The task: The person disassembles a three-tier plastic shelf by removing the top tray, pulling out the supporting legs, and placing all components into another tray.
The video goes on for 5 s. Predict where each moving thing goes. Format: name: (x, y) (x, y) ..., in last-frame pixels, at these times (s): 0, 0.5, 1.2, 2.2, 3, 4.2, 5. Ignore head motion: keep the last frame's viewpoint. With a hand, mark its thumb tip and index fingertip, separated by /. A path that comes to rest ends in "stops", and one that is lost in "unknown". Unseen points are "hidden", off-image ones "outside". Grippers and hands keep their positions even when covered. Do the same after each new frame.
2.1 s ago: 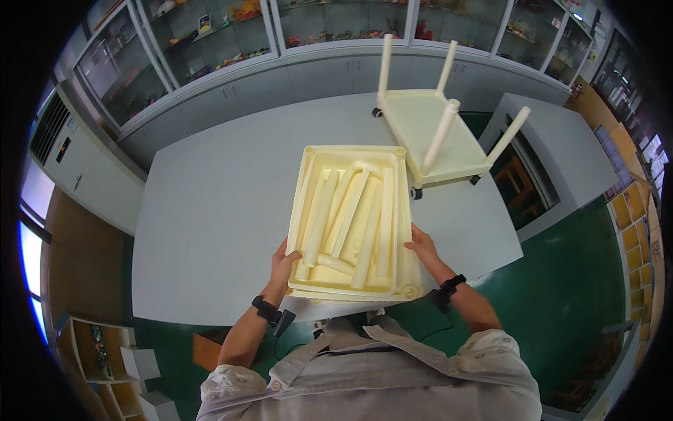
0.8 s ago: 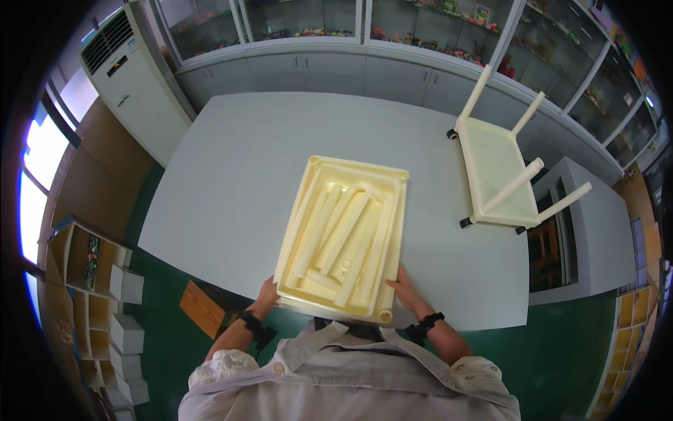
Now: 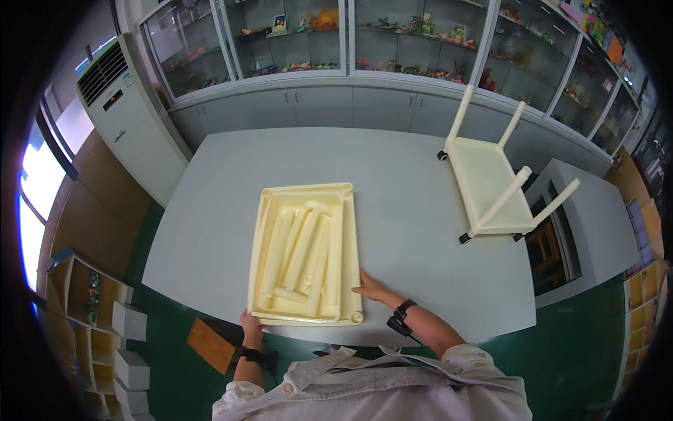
cream shelf base tray: (490, 187) (490, 187) (431, 238) (415, 250) (414, 248) (423, 252) (443, 254)
cream tube leg: (504, 198) (504, 198) (399, 280) (358, 300) (355, 292) (305, 263) hidden
cream tube leg: (555, 203) (555, 203) (555, 203) (555, 203) (555, 203) (555, 203) (504, 296)
left hand: (255, 305)/(258, 303) (247, 333)/(237, 327) (435, 288)/(428, 264) (389, 297)/(378, 306) (387, 290)/(368, 298) (308, 288)/(315, 271) (398, 308)/(415, 295)
right hand: (353, 289)/(354, 265) (488, 204)/(501, 192) (408, 302)/(406, 276) (409, 327)/(405, 301) (406, 319)/(400, 296) (433, 314)/(432, 303) (511, 291)/(516, 294)

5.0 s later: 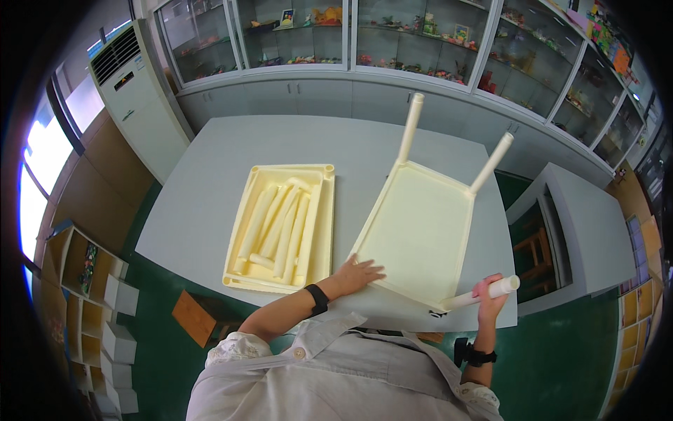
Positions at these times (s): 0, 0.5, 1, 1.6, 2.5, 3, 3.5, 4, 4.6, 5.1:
cream shelf base tray: (419, 236) (434, 238) (426, 250) (420, 249) (410, 248) (411, 249) (411, 249) (412, 248) (430, 230) (414, 214)
cream tube leg: (485, 293) (382, 255) (353, 267) (346, 255) (325, 256) (282, 236) (275, 227) (265, 213) stops
cream tube leg: hidden (518, 290) (518, 290) (518, 290) (518, 290) (518, 290) (518, 290) (516, 289) (505, 288) (379, 244)
left hand: (371, 288)/(389, 276) (402, 240)/(396, 244) (359, 257)/(344, 268) (351, 232)/(334, 249) (292, 228)/(279, 242) (292, 260)/(286, 261) (284, 274)/(282, 273) (257, 255)/(262, 250) (326, 236)/(329, 235) (411, 234)/(399, 235)
right hand: (485, 280)/(490, 285) (406, 288)/(411, 268) (396, 302)/(405, 274) unknown

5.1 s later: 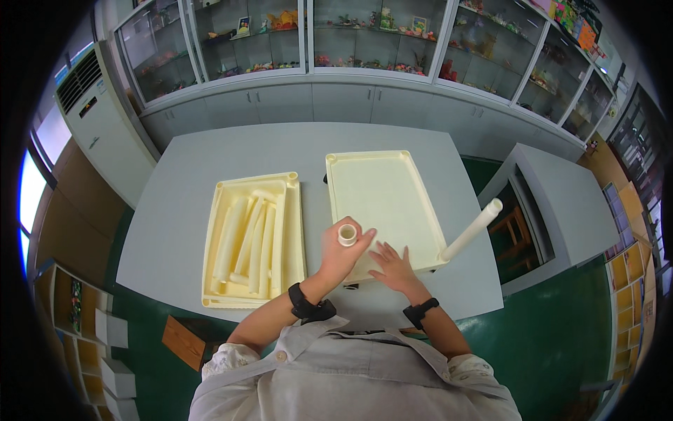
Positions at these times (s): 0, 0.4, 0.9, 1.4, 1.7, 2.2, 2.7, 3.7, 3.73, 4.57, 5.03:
cream shelf base tray: (382, 213) (375, 218) (370, 221) (369, 220) (369, 220) (380, 221) (397, 227) (399, 243) (398, 244) (392, 243) (389, 242)
cream tube leg: (471, 230) (471, 230) (471, 230) (471, 230) (471, 230) (461, 257) (355, 264) (329, 259) (327, 261) (306, 257) (294, 251)
cream tube leg: (347, 249) (324, 251) (313, 249) (246, 218) (261, 231) hidden hidden hidden hidden hidden hidden
left hand: (378, 236)/(366, 239) (349, 245)/(334, 255) (327, 223)/(323, 236) (247, 228)/(241, 217) (263, 279)/(270, 263) (282, 265)/(293, 255) (374, 260)/(364, 249) (342, 243)/(328, 256) (340, 238)/(329, 253) (315, 239)/(304, 251) (307, 242)/(297, 257)
right hand: (372, 272)/(373, 250) (365, 276)/(363, 256) (359, 280)/(358, 259) (393, 272)/(396, 251) (476, 240)/(504, 220) (447, 247)/(450, 254) (368, 283)/(367, 263) (357, 281)/(357, 260) (357, 281)/(357, 260) unknown

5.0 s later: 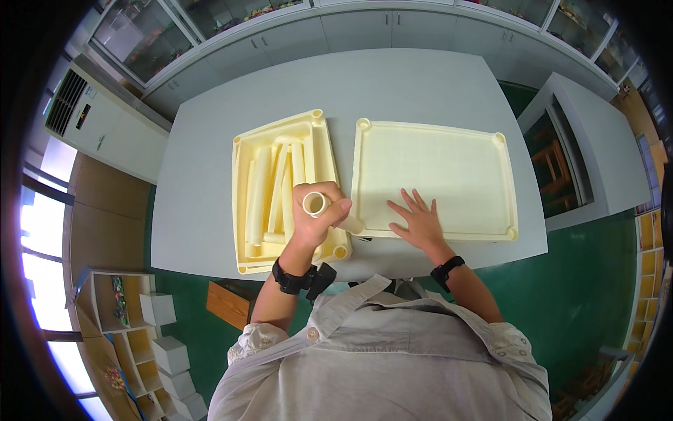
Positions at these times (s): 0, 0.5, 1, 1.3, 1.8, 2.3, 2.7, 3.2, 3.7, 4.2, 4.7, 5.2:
cream shelf base tray: (433, 180) (428, 183) (427, 182) (428, 180) (425, 180) (442, 148) (447, 174) (446, 213) (434, 205) (442, 204) (434, 206) (436, 208)
cream tube leg: (331, 214) (319, 221) (254, 194) (271, 184) (271, 193) hidden hidden hidden hidden hidden hidden hidden
black and white caster wheel: hidden hidden hidden hidden hidden hidden (373, 249) (373, 249) (373, 249) (371, 258) (359, 265) (363, 244)
left hand: (345, 196)/(335, 215) (335, 209)/(319, 223) (276, 228)/(263, 208) (273, 235)/(275, 223) (323, 215)/(323, 196) (357, 172)/(349, 173) (347, 192)/(342, 183) (338, 241)/(347, 231) (351, 245)/(349, 233) (371, 270)/(365, 266) (359, 271)/(357, 266) (362, 248)/(352, 247)
right hand: (392, 226)/(392, 203) (391, 226)/(389, 204) (393, 224)/(389, 203) (397, 221)/(394, 204) (491, 193)/(502, 182) (520, 174)/(521, 167) (546, 168)/(521, 159) (530, 210)/(518, 205) (508, 231)/(506, 220) (445, 228)/(437, 211) (411, 249)/(399, 236) (412, 250)/(400, 238)

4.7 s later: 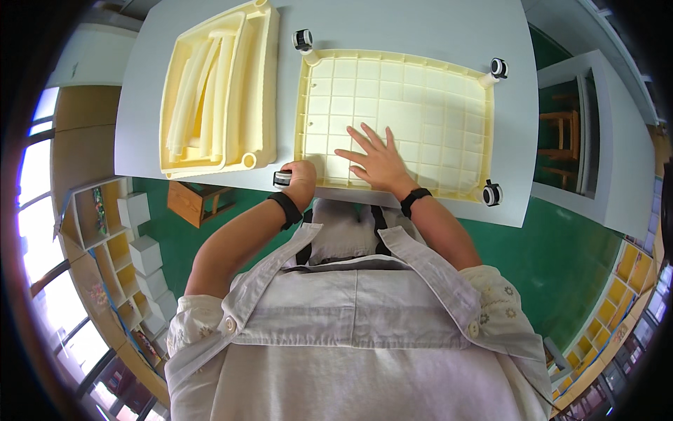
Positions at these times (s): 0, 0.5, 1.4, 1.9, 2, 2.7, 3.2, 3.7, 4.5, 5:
black and white caster wheel: (288, 178) (277, 161) (211, 149) stops
black and white caster wheel: (305, 44) (305, 44) (298, 44) (287, 60) (288, 60) (283, 58) (284, 62) (241, 48) (208, 106) (208, 106)
left hand: (295, 181)/(295, 175) (285, 162)/(275, 158) (312, 79)/(318, 63) (291, 70)/(292, 65) (293, 69)/(295, 65) (291, 67)/(290, 66) (283, 77)/(282, 71) (248, 59)/(245, 39) (370, 154)/(372, 127) (371, 153)/(372, 127)
right hand: (354, 169)/(340, 151) (355, 171)/(342, 154) (366, 147)/(361, 119) (366, 149)/(363, 122) (366, 150)/(363, 122) (362, 150)/(360, 122) (363, 151)/(360, 123) (365, 151)/(361, 122) (477, 172)/(486, 187) (480, 193)/(486, 206)

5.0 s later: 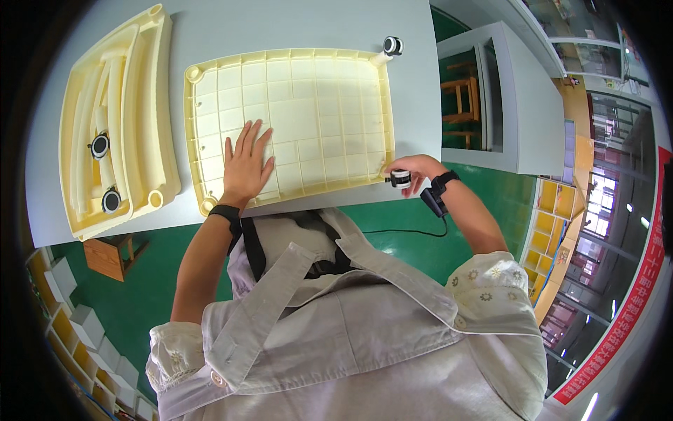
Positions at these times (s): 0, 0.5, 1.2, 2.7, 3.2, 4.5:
black and white caster wheel: (399, 178) (402, 182) (402, 145) (101, 180) stops
black and white caster wheel: (391, 47) (391, 47) (391, 47) (391, 47) (396, 62) (397, 66)
right hand: (387, 173)/(396, 184) (397, 180)/(394, 179) (385, 137)/(388, 138) (392, 70)/(390, 80) (383, 86)/(392, 83) (390, 75)/(391, 75)

